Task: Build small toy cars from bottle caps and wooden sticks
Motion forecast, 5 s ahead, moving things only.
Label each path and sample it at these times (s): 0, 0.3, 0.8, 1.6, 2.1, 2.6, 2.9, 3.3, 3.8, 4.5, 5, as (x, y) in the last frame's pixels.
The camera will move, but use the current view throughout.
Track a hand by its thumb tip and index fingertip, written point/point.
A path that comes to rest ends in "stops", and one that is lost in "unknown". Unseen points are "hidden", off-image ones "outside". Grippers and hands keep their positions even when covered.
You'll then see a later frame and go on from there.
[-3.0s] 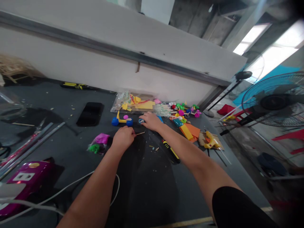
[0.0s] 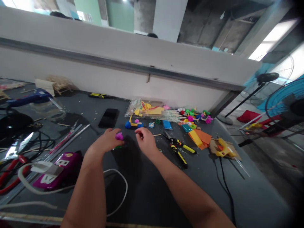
plastic bag of purple and green clay: (119, 139) (129, 138) (133, 140) (133, 140) (133, 139) (134, 140) (134, 140) (135, 138) (137, 139) (136, 137) (131, 137)
left hand: (121, 140)/(122, 133) (128, 136)/(132, 135) (131, 136)/(135, 136) (130, 137)/(134, 138) (131, 137)/(135, 137) (131, 136)/(132, 137) (131, 136)/(132, 138) (133, 135)/(133, 136) (135, 134)/(135, 136) (131, 133)/(132, 135) (128, 133)/(129, 134)
right hand: (138, 134)/(135, 132) (132, 141)/(129, 136) (137, 139)/(135, 135) (137, 139)/(135, 137) (139, 140)/(138, 139) (137, 140)/(137, 136) (137, 139)/(137, 137) (139, 137)/(139, 135) (140, 136)/(140, 135) (137, 137)/(139, 134) (139, 135)/(140, 136)

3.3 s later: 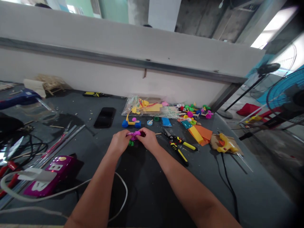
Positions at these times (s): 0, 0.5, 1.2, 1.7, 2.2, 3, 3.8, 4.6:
plastic bag of purple and green clay: (133, 138) (135, 138) (133, 136) (129, 137) (118, 133) stops
small purple clay ball: hidden hidden (141, 134) (144, 133) (137, 129) (149, 134) (148, 138) (163, 121)
left hand: (131, 135)/(131, 136) (132, 134)/(133, 135) (129, 132)/(130, 134) (124, 133)/(127, 134) (118, 131)/(117, 119) (147, 132)/(147, 131) (149, 133)/(148, 136) (157, 106)/(158, 103)
right hand: (137, 136)/(137, 134) (138, 135)/(138, 134) (135, 137)/(137, 134) (136, 135)/(138, 135) (140, 128)/(138, 127) (152, 134)/(149, 132) (148, 142)/(146, 129) (163, 120)/(162, 122)

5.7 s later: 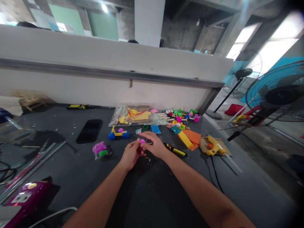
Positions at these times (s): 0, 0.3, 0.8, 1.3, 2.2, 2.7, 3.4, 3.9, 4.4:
small purple clay ball: (143, 142) (144, 140) (142, 141) (142, 141) (140, 140) (140, 140) (148, 135) (147, 141) (147, 136)
left hand: (142, 138)/(143, 145) (140, 138)/(147, 145) (141, 138)/(146, 144) (141, 139)/(145, 143) (128, 137)/(142, 133) (130, 134)/(147, 136) (133, 134)/(133, 147) (139, 138)/(137, 141) (135, 137)/(134, 135)
right hand: (141, 144)/(139, 135) (143, 142)/(141, 141) (142, 142)/(141, 138) (140, 146)/(140, 137) (118, 177)/(122, 143) (136, 145)/(135, 130) (147, 131)/(144, 133) (147, 138)/(146, 138) (148, 134)/(145, 135)

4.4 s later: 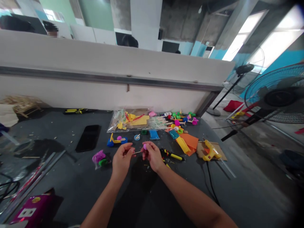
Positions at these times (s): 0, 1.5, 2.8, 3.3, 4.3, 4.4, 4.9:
small purple clay ball: (145, 146) hidden hidden (155, 145) (156, 144) (157, 143) (146, 148)
toy car with blue wheels and yellow frame: (117, 141) (142, 142) stops
yellow and black pliers: (167, 155) (159, 152) (170, 151) stops
left hand: (133, 148)/(132, 145) (137, 146)/(139, 138) (137, 146)/(139, 138) (108, 133)/(105, 128) (106, 126)/(95, 120) (112, 124)/(106, 117) (137, 143)/(139, 150)
right hand: (146, 144)/(143, 144) (157, 155)/(163, 151) (150, 145)/(152, 141) (152, 145)/(157, 138) (153, 144)/(156, 138) (156, 144)/(157, 138) (145, 150)/(144, 145)

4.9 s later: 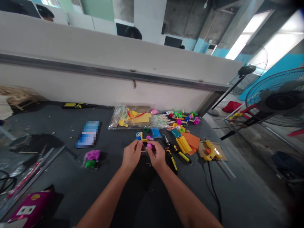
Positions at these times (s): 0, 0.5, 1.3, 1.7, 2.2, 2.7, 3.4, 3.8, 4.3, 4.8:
small purple clay ball: (150, 146) (146, 147) (144, 148) (144, 148) (144, 149) (143, 149) (152, 144) (151, 144) (149, 144) (147, 148)
left hand: (141, 141)/(142, 148) (139, 139)/(139, 145) (144, 144)/(146, 149) (145, 145)/(146, 151) (143, 144)/(145, 151) (144, 145)/(144, 154) unknown
right hand: (148, 148)/(148, 143) (144, 149)/(144, 145) (143, 152)/(143, 143) (143, 152)/(143, 144) (142, 153)/(142, 146) (142, 153)/(143, 147) (151, 146)/(150, 142) (151, 145)/(150, 141) (147, 148)/(148, 142) (144, 150)/(146, 143)

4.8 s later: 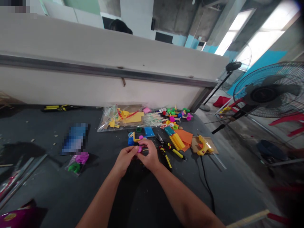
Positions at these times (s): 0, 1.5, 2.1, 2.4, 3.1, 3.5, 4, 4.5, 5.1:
small purple clay ball: (140, 149) hidden (136, 152) (128, 156) (136, 150) stops
left hand: (139, 147)/(141, 150) (122, 142)/(136, 133) (118, 140)/(135, 131) (107, 139)/(125, 128) (135, 146)/(138, 149) (134, 147)/(138, 148) (131, 144)/(137, 148) (135, 147)/(138, 149) (112, 134)/(113, 133)
right hand: (136, 152)/(138, 144) (125, 170)/(132, 137) (133, 153)/(135, 133) (127, 164)/(123, 144) (130, 157)/(135, 144) (132, 154)/(134, 146) (134, 152)/(133, 144) stops

